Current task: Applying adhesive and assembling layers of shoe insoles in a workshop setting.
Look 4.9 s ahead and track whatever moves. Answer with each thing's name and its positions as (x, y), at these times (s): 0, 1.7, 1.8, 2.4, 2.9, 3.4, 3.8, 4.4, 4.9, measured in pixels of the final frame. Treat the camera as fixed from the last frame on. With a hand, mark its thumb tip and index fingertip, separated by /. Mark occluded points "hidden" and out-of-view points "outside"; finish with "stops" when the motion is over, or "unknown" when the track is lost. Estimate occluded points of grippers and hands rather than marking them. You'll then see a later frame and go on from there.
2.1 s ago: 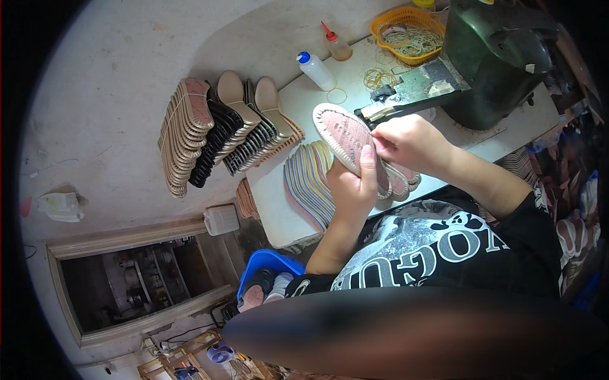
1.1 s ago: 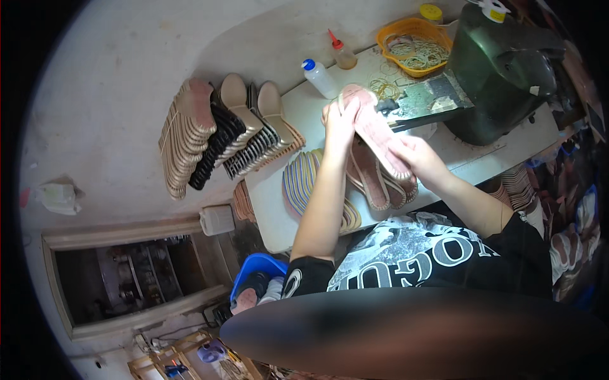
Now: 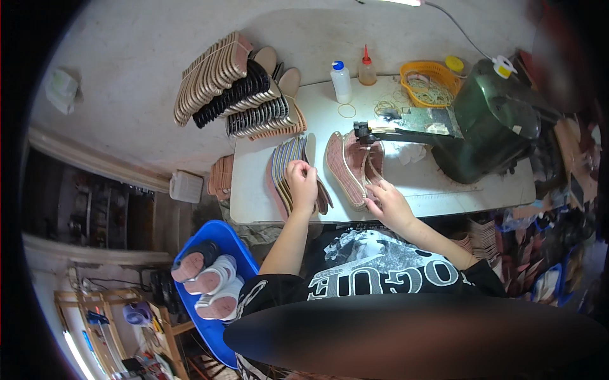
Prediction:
pink insole with yellow edge: (308, 171) (368, 147) (367, 149) (378, 132) (374, 130) (354, 127) (346, 158) (362, 165) (383, 151)
left hand: (312, 170)/(309, 173) (358, 118)/(356, 116) (358, 117)/(357, 116) (370, 100)/(371, 103) (379, 121)/(376, 110) (370, 123)/(361, 122) (371, 138)/(360, 147) (371, 126)/(370, 141) (375, 112)/(354, 130)
right hand: (368, 200)/(369, 186) (383, 136)/(374, 150) (389, 133)/(377, 149) (389, 162)/(376, 168) (385, 136)/(372, 142) (386, 127)/(370, 138) (384, 129)/(372, 138) (379, 127)/(371, 134) (385, 175)/(378, 171)

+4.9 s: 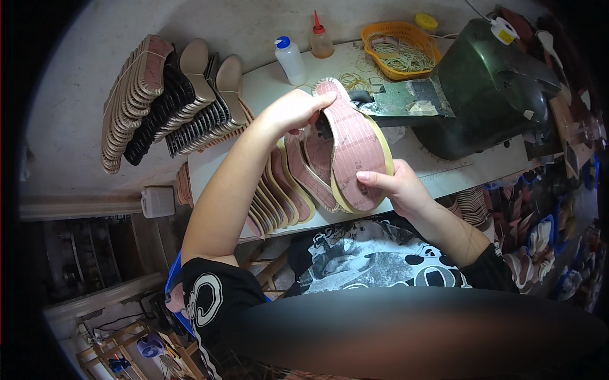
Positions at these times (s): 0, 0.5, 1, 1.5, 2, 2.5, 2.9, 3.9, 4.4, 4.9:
pink insole with yellow edge: (354, 145) (333, 120) (332, 114) (319, 115) (314, 151) (343, 153) (343, 131) (316, 196) stops
pink insole with yellow edge: hidden hidden hidden hidden hidden hidden hidden (228, 196) (319, 174) (329, 181)
left hand: (337, 95)/(313, 123) (340, 116)/(335, 106) (333, 104)/(325, 79) (326, 111)/(312, 100) (332, 123)/(315, 137) (337, 126)/(322, 145) (336, 99)/(315, 114) (237, 189)/(207, 189) (283, 165)/(292, 145) (306, 146)/(310, 132)
right hand: (361, 179)/(351, 171) (343, 134)/(334, 130) (341, 132)/(331, 136) (347, 115)/(332, 128) (344, 124)/(332, 133) (341, 145)/(334, 131) (365, 168)/(356, 175) (326, 205)/(323, 176) (322, 202)/(314, 184) (343, 181)/(333, 182)

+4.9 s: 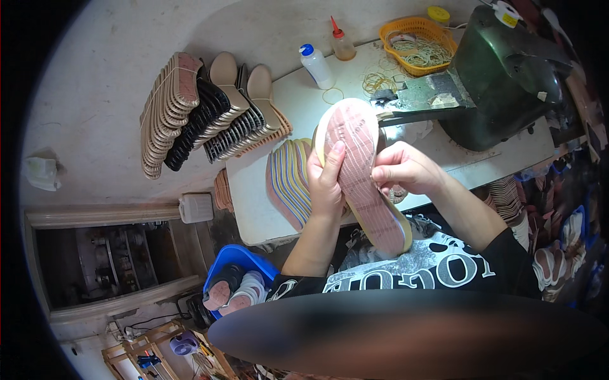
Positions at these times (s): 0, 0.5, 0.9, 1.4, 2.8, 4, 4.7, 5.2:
pink insole with yellow edge: (362, 176) (363, 139) (368, 124) (361, 160) (365, 124) (375, 166) (368, 135) (369, 130)
left hand: (338, 144)/(341, 130) (335, 100)/(335, 101) (340, 87)/(344, 84) (332, 119)/(347, 109) (333, 93)/(337, 89) (348, 128)/(356, 111) (336, 98)/(337, 97) (338, 92)/(341, 90)
right hand: (374, 174)/(365, 177) (384, 106)/(370, 127) (390, 158)/(378, 167) (382, 144)/(360, 143) (391, 164)/(382, 170) (384, 162)/(374, 163) (374, 118)/(387, 130) (389, 135)/(388, 134)

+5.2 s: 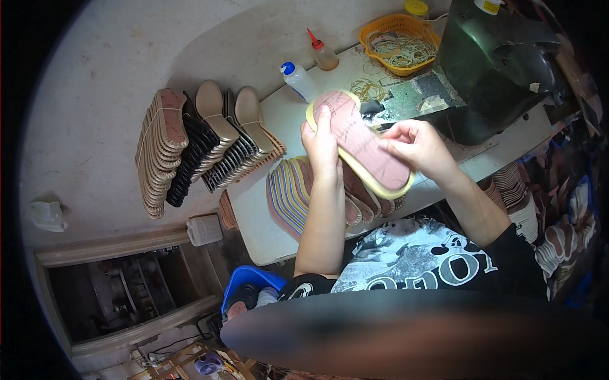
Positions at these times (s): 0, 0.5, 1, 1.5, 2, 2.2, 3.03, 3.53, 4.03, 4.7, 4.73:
pink insole with yellow edge: (360, 144) (358, 175) (345, 152) (343, 158) (353, 178) (353, 166) (342, 163) (344, 147) (367, 133) (354, 132) (352, 132)
left hand: (324, 109)/(327, 105) (329, 134)/(341, 118) (308, 119)/(313, 112) (306, 125)/(315, 117) (324, 150)/(327, 135) (342, 154)/(328, 137) (355, 152)/(311, 144) (336, 112)/(313, 112) (340, 96)/(342, 102) (353, 127)/(347, 107) (352, 126)/(345, 109)
right hand: (380, 148)/(380, 146) (361, 160)/(361, 168) (377, 182)/(366, 182) (381, 186)/(368, 190) (363, 179)/(362, 185) (366, 172)/(371, 175) (359, 180)/(367, 178) (374, 175)/(369, 181) (390, 160)/(378, 170) (367, 139)/(357, 149) (365, 139)/(356, 149)

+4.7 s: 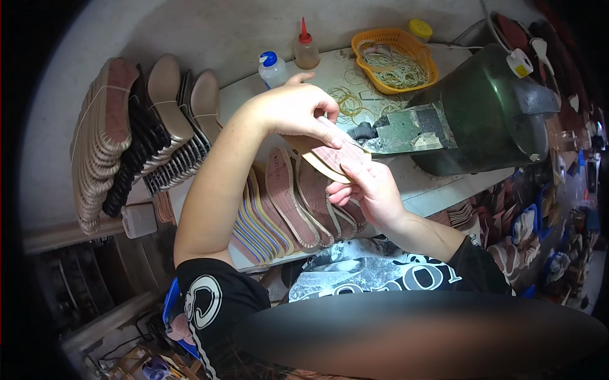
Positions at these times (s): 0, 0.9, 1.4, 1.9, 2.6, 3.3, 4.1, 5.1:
pink insole with yellow edge: (333, 150) (321, 202) (351, 182) (334, 151) (324, 147) (299, 176) (344, 177) (305, 185)
left hand: (336, 145)/(329, 121) (337, 147)/(330, 168) (337, 129)/(315, 152) (337, 147)/(323, 129) (332, 139)/(324, 124) (320, 150)/(293, 156) (336, 157)/(311, 174) (227, 205)/(210, 213)
right hand: (349, 163)/(334, 171) (350, 155)/(340, 166) (367, 214)/(354, 209) (350, 164)/(335, 159) (349, 156)/(329, 166) (344, 151)/(327, 158) (358, 201)/(346, 195) (322, 223)/(331, 198)

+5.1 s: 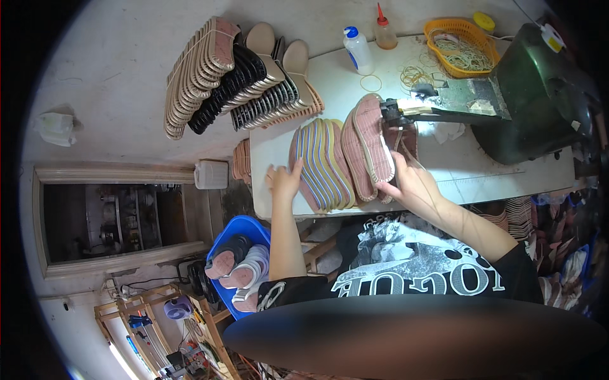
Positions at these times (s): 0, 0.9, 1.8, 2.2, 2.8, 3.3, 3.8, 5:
pink insole with yellow edge: (298, 171) (400, 162) (402, 130) (401, 117) (390, 114) (376, 119) (369, 152) (397, 118)
left hand: (301, 158)/(283, 165) (383, 136)/(392, 122) (388, 98)/(379, 96) (388, 81)/(384, 85) (398, 106)/(390, 90) (396, 106)/(379, 102) (398, 112)/(387, 126) (401, 100)/(393, 94)
right hand: (384, 179)/(396, 159) (423, 176)/(404, 157) (418, 116)/(415, 132) (421, 150)/(408, 157) (409, 113)/(393, 121) (412, 108)/(395, 125) (408, 114)/(397, 124) (403, 161)/(396, 160)

